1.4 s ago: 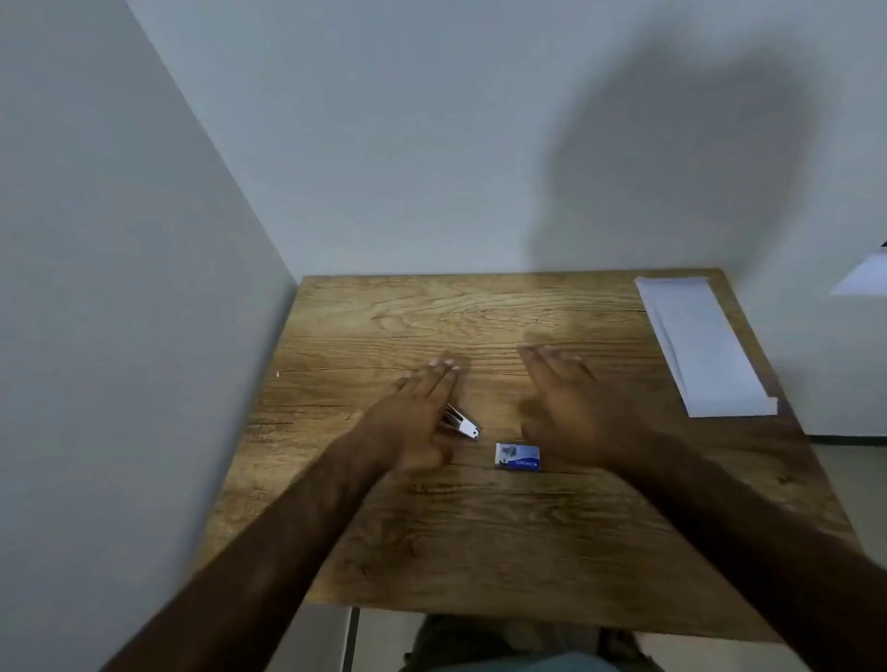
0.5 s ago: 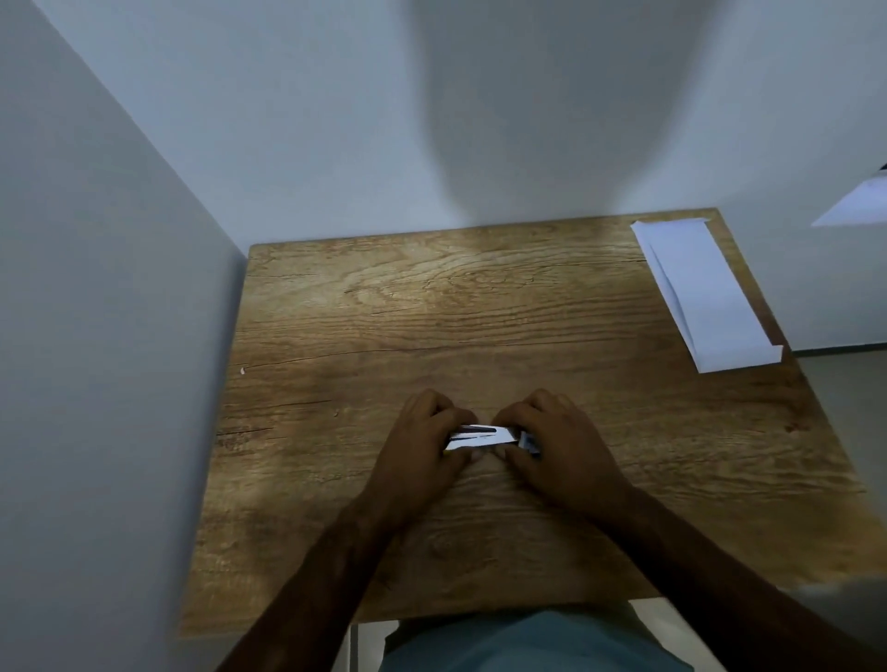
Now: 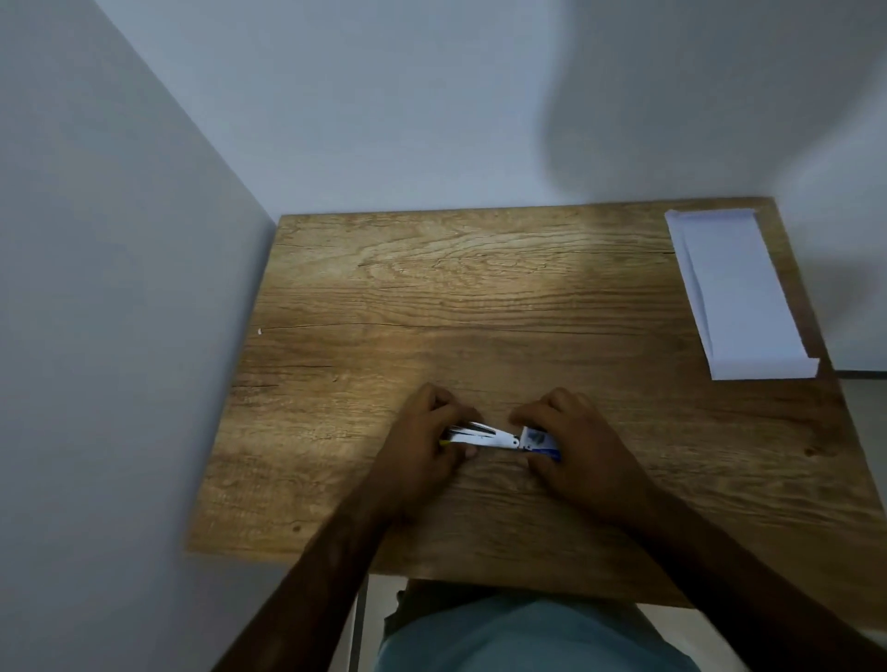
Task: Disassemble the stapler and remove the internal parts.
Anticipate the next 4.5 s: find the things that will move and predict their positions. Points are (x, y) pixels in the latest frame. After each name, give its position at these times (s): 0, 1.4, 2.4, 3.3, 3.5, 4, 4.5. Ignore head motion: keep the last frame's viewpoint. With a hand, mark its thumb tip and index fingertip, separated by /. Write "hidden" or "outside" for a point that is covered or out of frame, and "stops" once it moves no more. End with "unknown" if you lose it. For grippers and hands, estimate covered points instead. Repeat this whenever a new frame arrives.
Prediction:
small metal stapler with yellow tips: (481, 436) (449, 446) (434, 447) (477, 444) (471, 439) (469, 446) (449, 451)
left hand: (476, 447)/(484, 417) (454, 451)/(449, 427) (387, 433)/(384, 418) (463, 454)/(483, 426) (469, 461)/(483, 434) (460, 449)/(455, 445) (423, 462)/(423, 456)
right hand: (526, 456)/(512, 417) (446, 465)/(438, 433) (484, 444)/(475, 429) (492, 442)/(481, 428) (498, 440)/(481, 430) (486, 446)/(478, 435) (484, 450)/(478, 438)

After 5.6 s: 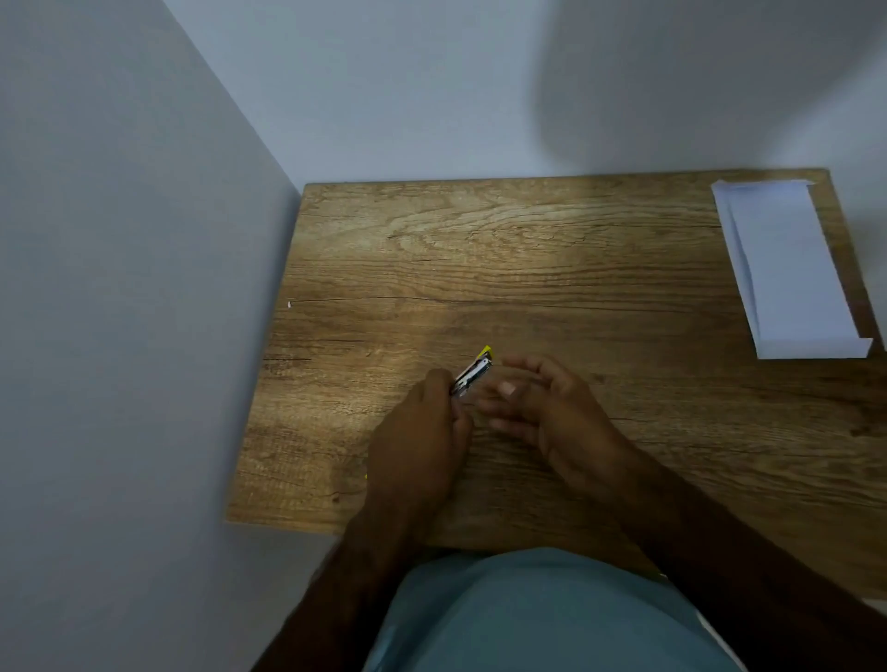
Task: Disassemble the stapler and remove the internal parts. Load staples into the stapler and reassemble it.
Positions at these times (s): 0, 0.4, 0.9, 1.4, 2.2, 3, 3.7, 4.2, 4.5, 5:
small metal stapler with yellow tips: (470, 374) (493, 387) (523, 414) (535, 402) (515, 403) (515, 403) (515, 403) (527, 385) (500, 390) (481, 383)
blue staple box: (632, 405) (632, 405) (632, 405) (632, 405) (600, 408) (597, 422) (589, 428) (642, 380) stops
left hand: (459, 401)/(456, 385) (469, 412)/(477, 390) (493, 419)/(503, 412) (493, 402)/(503, 399) (548, 421)/(549, 401) (570, 419)/(582, 412) (569, 425)/(581, 411) (503, 428)/(517, 416) (486, 414)/(483, 382) (482, 405)/(488, 389)
right hand: (502, 388)/(496, 365) (491, 416)/(465, 406) (626, 435)/(619, 422) (610, 427)/(618, 389) (617, 413)/(601, 384) (601, 424)/(592, 417) (587, 418)/(598, 414) (577, 385)/(572, 382) (538, 377)/(525, 376) (502, 390)/(495, 388)

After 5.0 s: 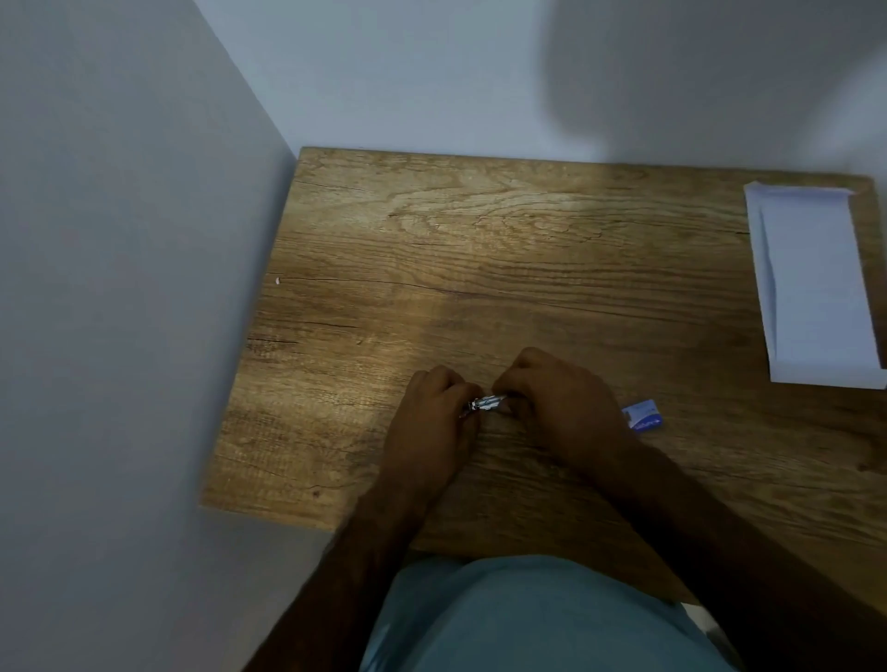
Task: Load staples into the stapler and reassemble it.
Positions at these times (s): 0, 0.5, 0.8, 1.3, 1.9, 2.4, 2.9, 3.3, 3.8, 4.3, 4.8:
small metal stapler with yellow tips: (480, 405) (477, 403) (491, 399) (490, 399) (521, 394) (496, 401) (511, 434) (506, 406) (499, 405) (491, 408) (489, 410)
blue staple box: (642, 416) (642, 416) (642, 416) (642, 416) (642, 416) (642, 416) (642, 416) (642, 416) (642, 416) (665, 415) (714, 443)
left hand: (477, 409)/(484, 392) (474, 409)/(482, 393) (476, 409)/(475, 399) (480, 404)/(480, 394) (486, 426)/(489, 386) (479, 406)/(469, 368) (509, 414)/(517, 392) (499, 397)/(490, 376) (504, 418)/(498, 378) (490, 424)/(457, 404) (569, 438)/(574, 418)
right hand: (499, 396)/(492, 392) (498, 405)/(485, 387) (523, 407)/(509, 379) (534, 403)/(512, 393) (538, 396)/(525, 364) (524, 393)/(518, 381) (520, 405)/(526, 399) (506, 419)/(516, 362) (509, 424)/(490, 394) (656, 431)/(624, 394) (681, 449)/(668, 413)

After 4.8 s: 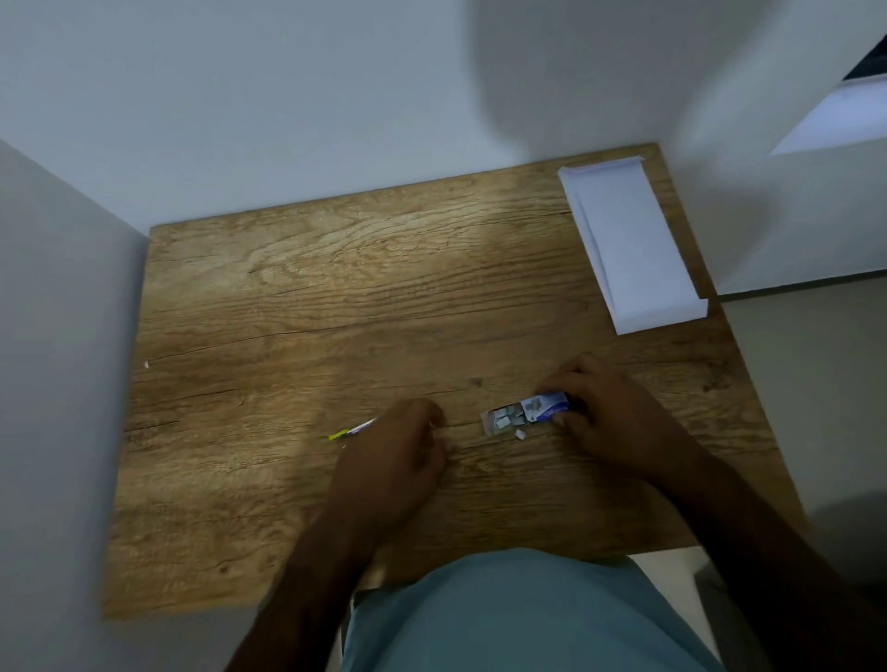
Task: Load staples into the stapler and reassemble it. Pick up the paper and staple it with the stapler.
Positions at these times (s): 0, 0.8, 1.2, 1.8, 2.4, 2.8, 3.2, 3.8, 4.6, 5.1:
small metal stapler with yellow tips: (355, 430) (355, 430) (355, 430) (355, 430) (355, 430) (355, 430) (355, 430) (368, 455) (405, 420) (414, 421)
blue staple box: (538, 409) (574, 441) (605, 438) stops
folded white paper: (631, 245) (631, 245) (631, 245) (569, 274) (445, 282) (371, 296) (355, 303) (359, 309) (371, 309) (377, 315)
left hand: (444, 438)/(444, 419) (510, 462)/(519, 444) (505, 486)/(512, 476) (505, 465)/(513, 458) (421, 482)/(432, 474) (343, 405)/(349, 377) (338, 382)/(344, 371) (330, 386)/(320, 374) (350, 384)/(345, 369) (354, 390)/(351, 378)
right hand: (554, 418)/(537, 388) (580, 470)/(564, 458) (593, 412)/(580, 389) (607, 356)/(594, 321) (487, 378)/(466, 349) (424, 389)/(403, 358) (420, 379)/(402, 357) (382, 469)/(371, 437) (394, 396)/(391, 399) (403, 395)/(399, 397)

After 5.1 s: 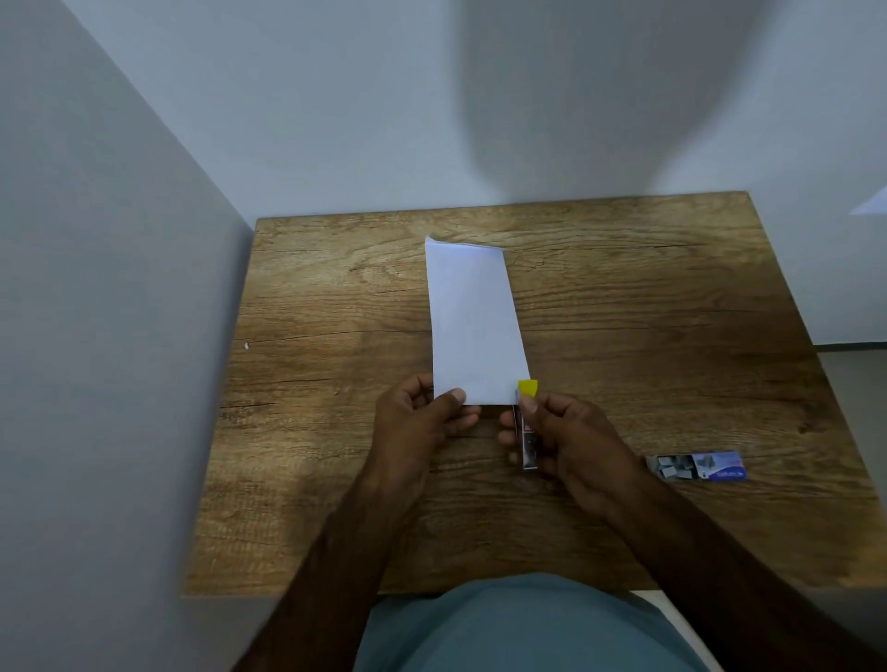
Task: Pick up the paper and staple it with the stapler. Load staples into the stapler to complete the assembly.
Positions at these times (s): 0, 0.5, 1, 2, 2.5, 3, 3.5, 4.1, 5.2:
small metal stapler with yellow tips: (528, 427) (526, 433) (516, 429) (531, 459) stops
folded white paper: (475, 323) (477, 330) (447, 325) (468, 329) (594, 308) (705, 283) (739, 263) stops
left hand: (463, 391)/(455, 379) (524, 409)/(508, 380) (485, 380)/(474, 362) (502, 401)/(490, 389) (538, 388)/(542, 352) (715, 394)/(699, 347) (764, 370)/(742, 326) (669, 437)/(665, 411) (652, 483)/(659, 448)
right hand: (521, 399)/(506, 403) (513, 405)/(506, 396) (506, 414)/(499, 388) (517, 404)/(529, 367) (627, 364)/(640, 333) (748, 338)/(754, 314) (792, 312)/(790, 294) (740, 404)/(730, 386) (711, 471)/(701, 453)

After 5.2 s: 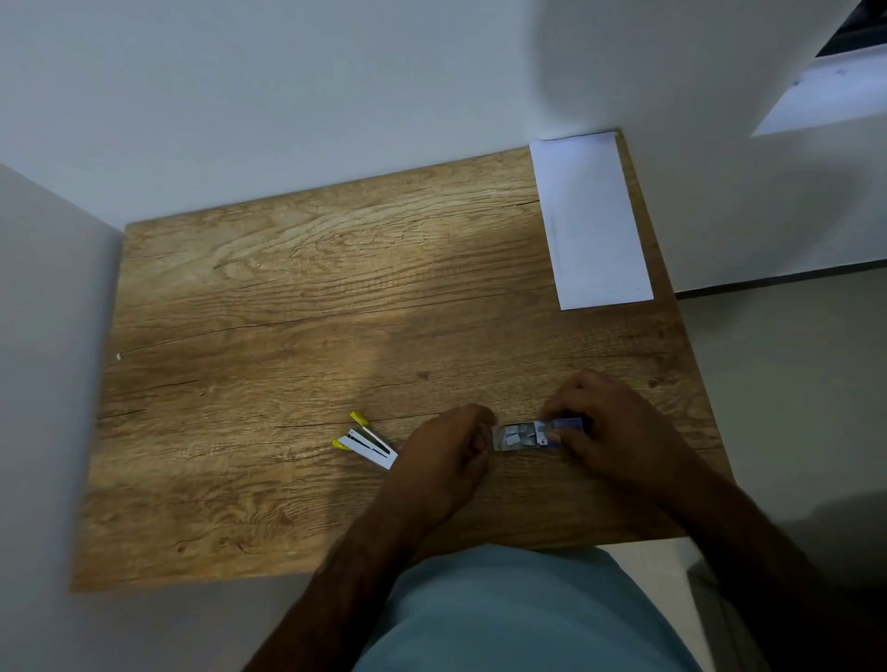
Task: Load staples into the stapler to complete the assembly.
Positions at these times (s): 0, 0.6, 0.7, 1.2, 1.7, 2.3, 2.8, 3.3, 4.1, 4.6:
blue staple box: (546, 434) (554, 433) (552, 434) (546, 432) (540, 436) (538, 437) (535, 434) (533, 427) (528, 422) (534, 417)
left hand: (488, 453)/(497, 418) (519, 416)/(509, 411) (511, 416)/(504, 415) (503, 456)/(505, 416) (517, 445)/(514, 418) (511, 433)/(516, 421) (506, 443)/(510, 422) (503, 437)/(499, 414) (503, 429)/(497, 405) (508, 418)/(523, 403)
right hand: (548, 435)/(539, 419) (525, 433)/(516, 416) (523, 432)/(511, 415) (530, 450)/(524, 403) (538, 447)/(523, 413) (536, 448)/(521, 417) (532, 450)/(515, 410) (527, 445)/(515, 402) (525, 444)/(515, 403) (528, 434)/(521, 400)

